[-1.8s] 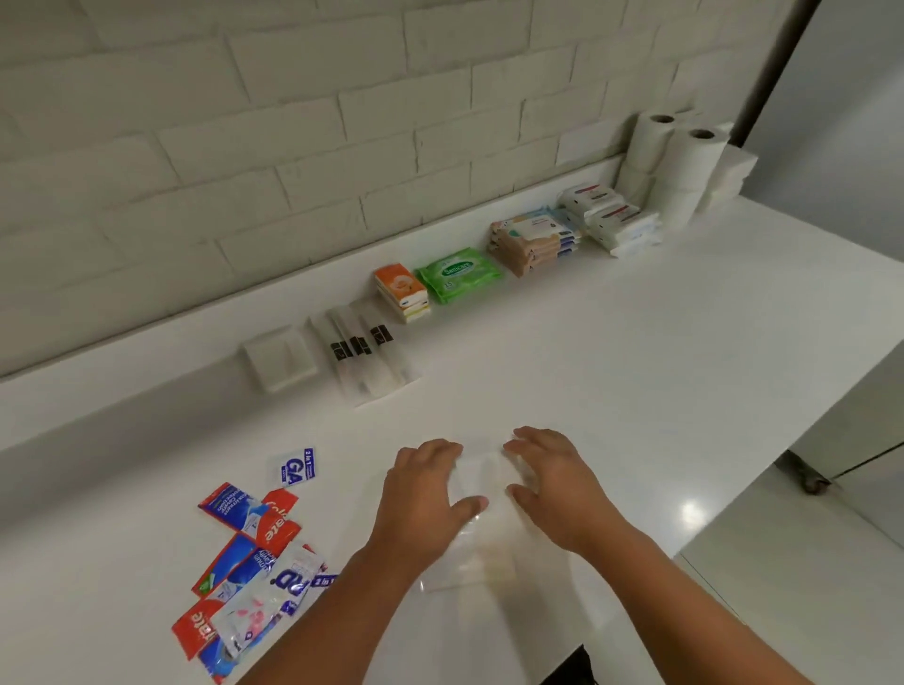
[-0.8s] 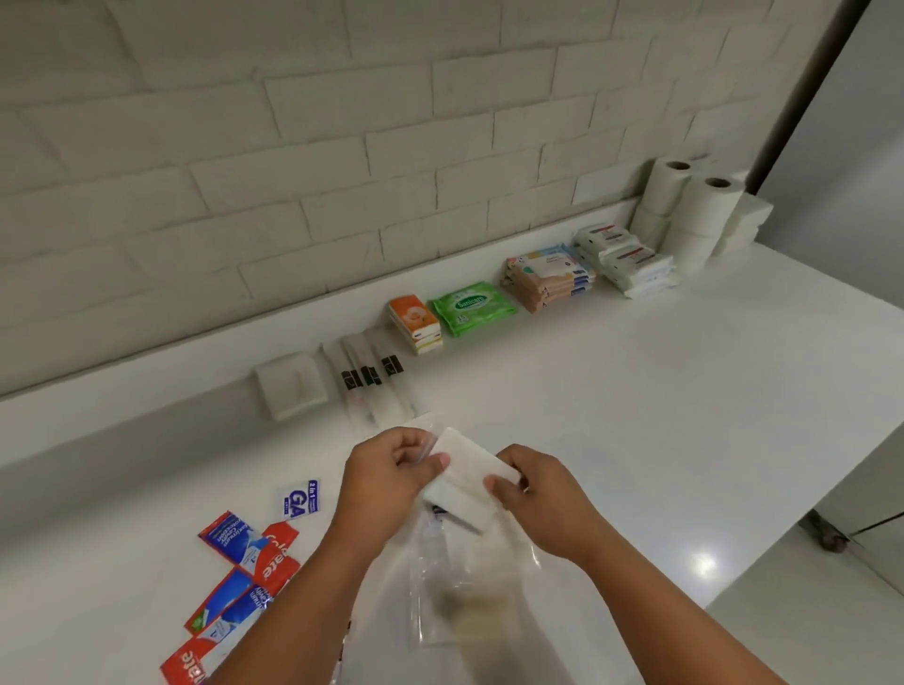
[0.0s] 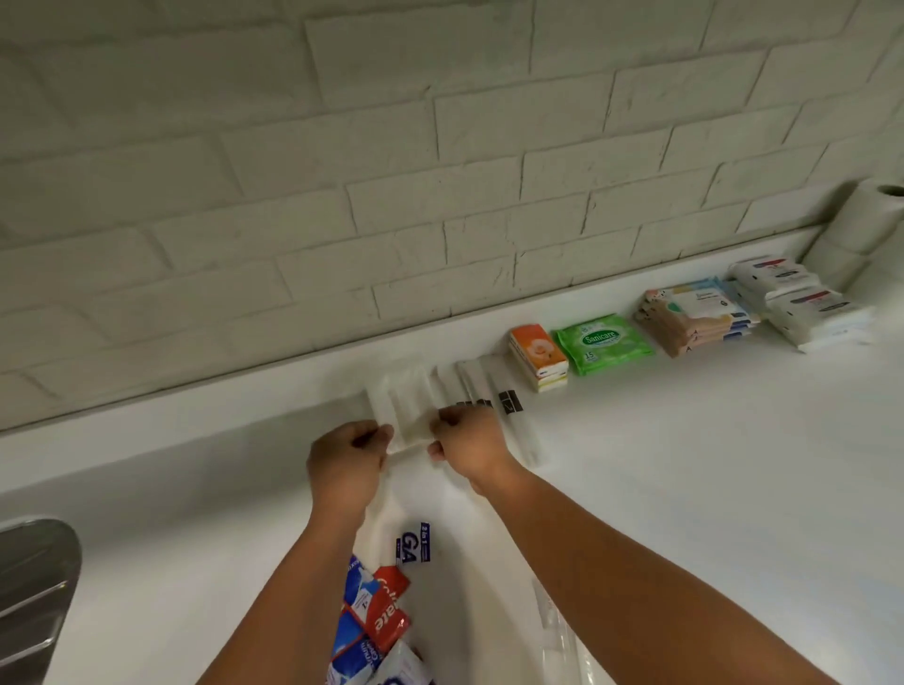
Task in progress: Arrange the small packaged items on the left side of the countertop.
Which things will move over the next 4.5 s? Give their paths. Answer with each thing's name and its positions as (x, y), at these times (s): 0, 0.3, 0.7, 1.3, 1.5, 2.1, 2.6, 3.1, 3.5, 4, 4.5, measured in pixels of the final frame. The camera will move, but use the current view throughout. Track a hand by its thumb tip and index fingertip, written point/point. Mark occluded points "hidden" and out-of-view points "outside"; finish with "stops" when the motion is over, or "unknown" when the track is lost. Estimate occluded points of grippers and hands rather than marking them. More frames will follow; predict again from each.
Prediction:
white packet in clear zip bag: (565, 647) (565, 647) (565, 647) (565, 647) (565, 647) (592, 623) (585, 620) (579, 590) (482, 487) (414, 409) (403, 406)
left hand: (387, 426)/(391, 441) (387, 410)/(384, 418) (390, 417)/(387, 425) (419, 425)/(411, 419) (471, 463)/(468, 453) (614, 657)/(603, 603) (628, 677)/(604, 582) (606, 575)/(601, 538) (492, 515)/(484, 507) (398, 420)/(401, 433) (380, 420)/(386, 426)
right hand: (442, 424)/(431, 437) (440, 414)/(439, 429) (442, 416)/(444, 424) (447, 419)/(447, 420) (495, 451)/(487, 448) (660, 612)/(648, 578) (647, 659)/(626, 586) (642, 591)/(674, 622) (536, 503)/(535, 520) (448, 414)/(439, 401) (438, 400)/(436, 399)

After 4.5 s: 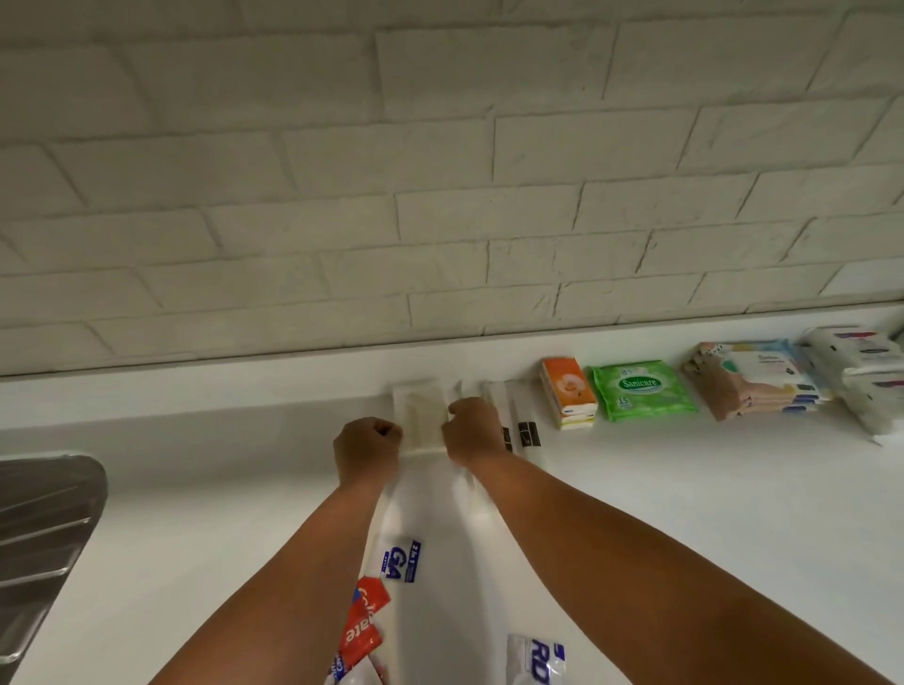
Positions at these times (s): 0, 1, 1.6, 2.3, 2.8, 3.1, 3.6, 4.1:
white packet in clear zip bag: outside outside outside (470, 662) (423, 444) (422, 412) stops
left hand: (394, 428)/(399, 435) (487, 563)/(481, 545) outside (452, 641)/(429, 620) (394, 483)/(396, 487) (397, 427)/(402, 434) (397, 429)/(397, 433) (390, 431)/(395, 440)
right hand: (455, 420)/(454, 417) (517, 579)/(508, 541) outside (510, 659)/outside (449, 476)/(450, 485) (441, 428)/(444, 413) (449, 430)/(451, 424) (441, 430)/(448, 417)

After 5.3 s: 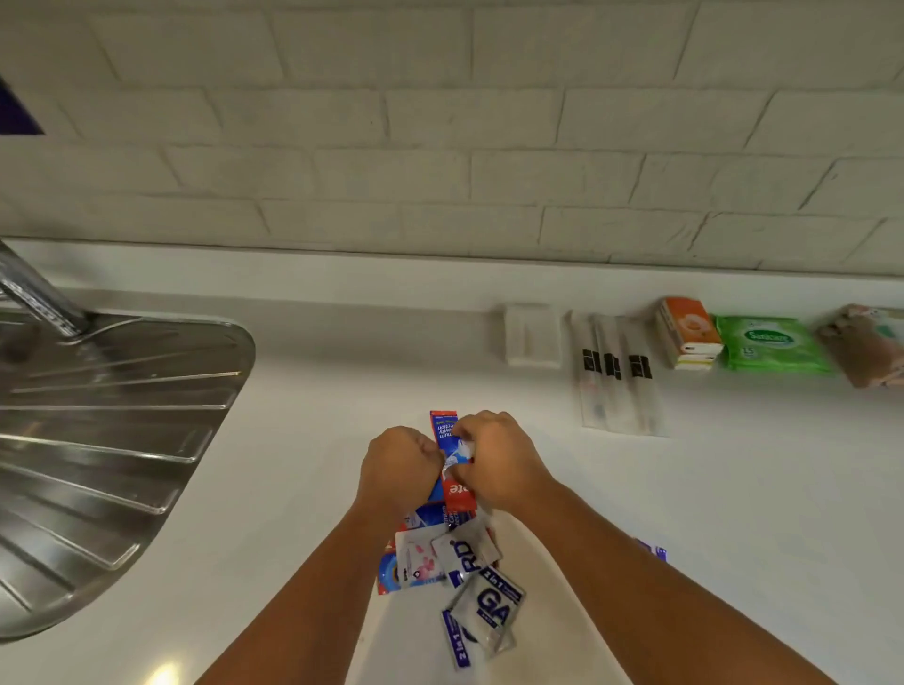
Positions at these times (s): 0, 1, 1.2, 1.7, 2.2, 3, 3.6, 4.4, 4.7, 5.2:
red and blue Colgate sachet: (452, 459) (474, 344) (478, 344) (480, 334) stops
red and blue Colgate sachet: (434, 494) (434, 494) (434, 494) (434, 494) (443, 480) (434, 482) (435, 384) (455, 333) stops
left hand: (436, 447)/(434, 459) (462, 355)/(462, 365) (468, 352)/(459, 366) (458, 354)/(454, 378) (429, 472)/(425, 455) (431, 479)/(425, 468) (412, 406)/(412, 403) (448, 347)/(443, 355) (447, 347)/(440, 351) (443, 374)/(438, 363)
right hand: (448, 465)/(455, 424) (488, 377)/(471, 371) (488, 375)/(473, 366) (483, 376)/(479, 362) (466, 463)/(446, 438) (458, 466)/(448, 462) (448, 359)/(449, 346) (474, 361)/(476, 348) (472, 362)/(474, 346) (463, 384)/(467, 370)

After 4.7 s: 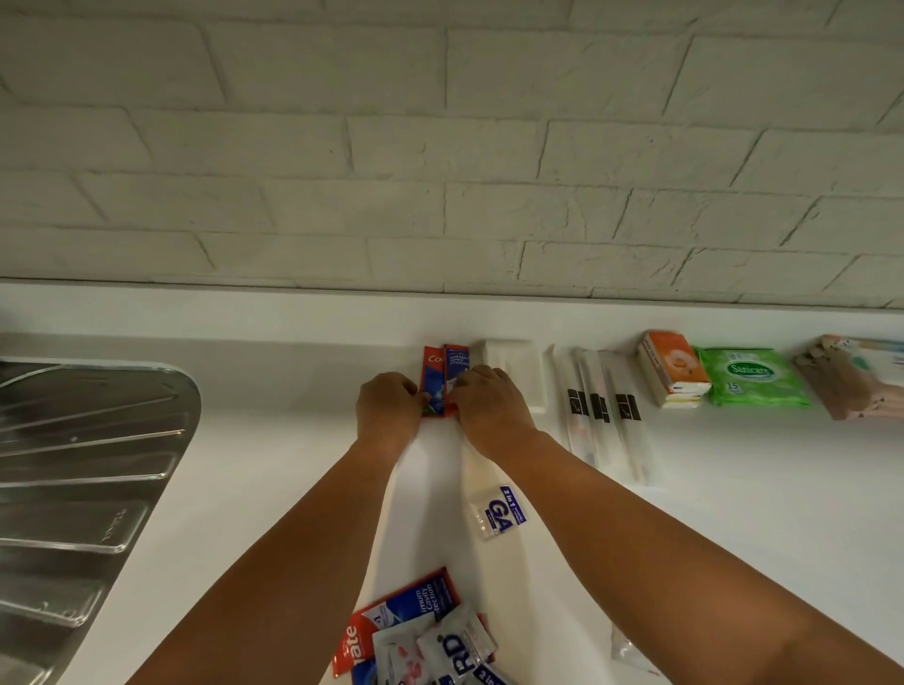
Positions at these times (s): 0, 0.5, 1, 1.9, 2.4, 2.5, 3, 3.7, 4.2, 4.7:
red and blue Colgate sachet: (394, 613) (394, 613) (401, 608) (395, 520) (422, 399) (425, 382) (431, 379) (433, 379) (428, 373) (428, 373)
left hand: (422, 393)/(415, 396) (420, 431)/(414, 417) (386, 587)/(389, 563) (357, 501)/(353, 477) (416, 426)/(419, 429) (414, 409)/(420, 416) (426, 394)/(426, 395) (424, 388)/(419, 392) (410, 448)/(409, 432) outside/(374, 612)
right hand: (451, 409)/(452, 390) (444, 441)/(447, 422) (423, 601)/(416, 571) (427, 517)/(418, 518) (436, 426)/(428, 430) (443, 410)/(437, 420) (463, 407)/(458, 387) (457, 406)/(456, 383) (435, 461)/(423, 438) (402, 668)/(395, 619)

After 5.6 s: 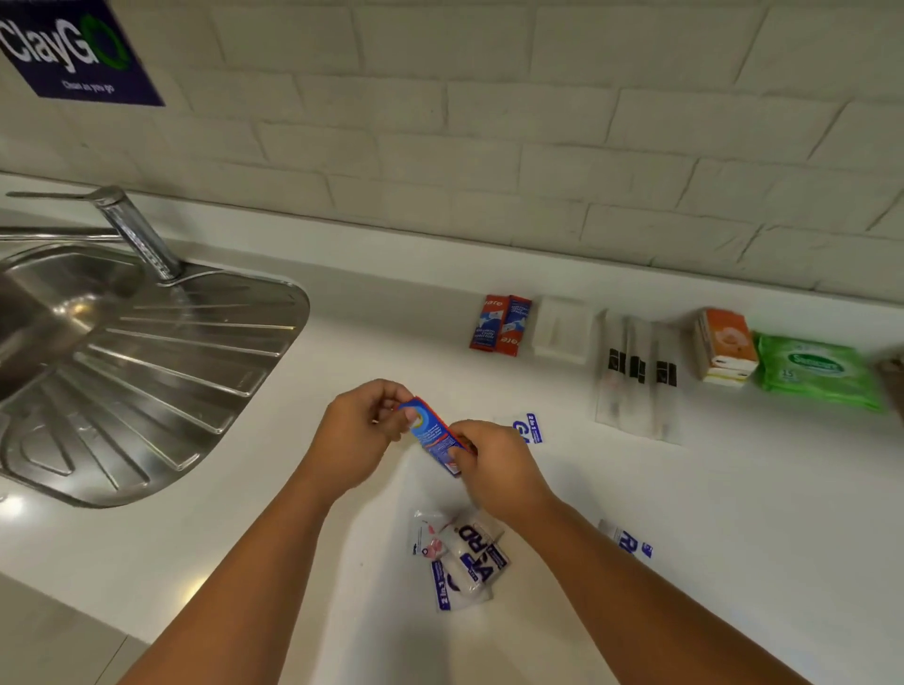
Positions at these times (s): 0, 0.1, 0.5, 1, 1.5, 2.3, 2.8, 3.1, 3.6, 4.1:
red and blue Colgate sachet: (435, 435) (440, 416) (491, 345) (516, 290) (515, 317) stops
white sachet marked GA: (525, 429) (525, 429) (525, 429) (525, 429) (525, 429) (525, 429) (525, 429) (525, 429) (521, 429) (492, 384)
left hand: (410, 411)/(409, 406) (423, 389)/(419, 381) (470, 381)/(472, 383) (500, 330)/(501, 324) (498, 330)/(500, 342) (494, 344)/(488, 323) (491, 343)/(492, 326) (497, 346)/(501, 329) (517, 429)/(511, 400) (475, 378)/(480, 380)
right hand: (455, 450)/(443, 438) (457, 434)/(447, 428) (487, 363)/(481, 359) (510, 304)/(505, 309) (523, 321)/(529, 304) (507, 340)/(508, 328) (505, 337)/(508, 324) (525, 357)/(515, 340) (536, 428)/(527, 412) (499, 381)/(499, 377)

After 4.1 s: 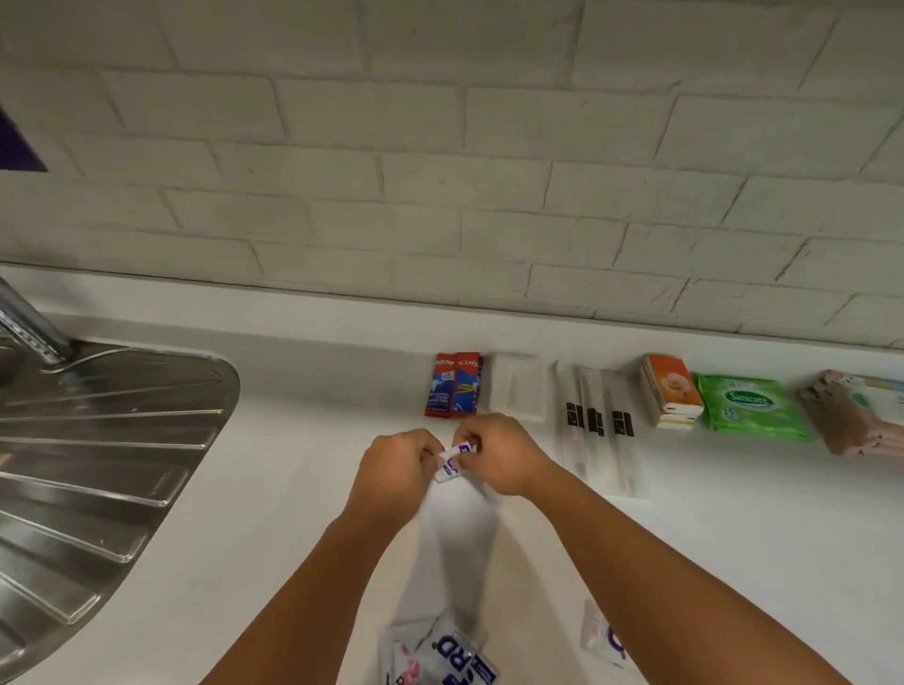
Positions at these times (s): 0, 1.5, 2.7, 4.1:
white sachet marked GA: (453, 462) (413, 362) stops
white sachet marked RD: (607, 637) hidden (622, 652) (376, 354)
left hand: (434, 455)/(440, 457) (396, 356)/(400, 363) (609, 640)/(611, 610) (377, 362)/(378, 365)
right hand: (459, 455)/(459, 450) (441, 368)/(432, 360) (618, 654)/(621, 637) (412, 376)/(417, 370)

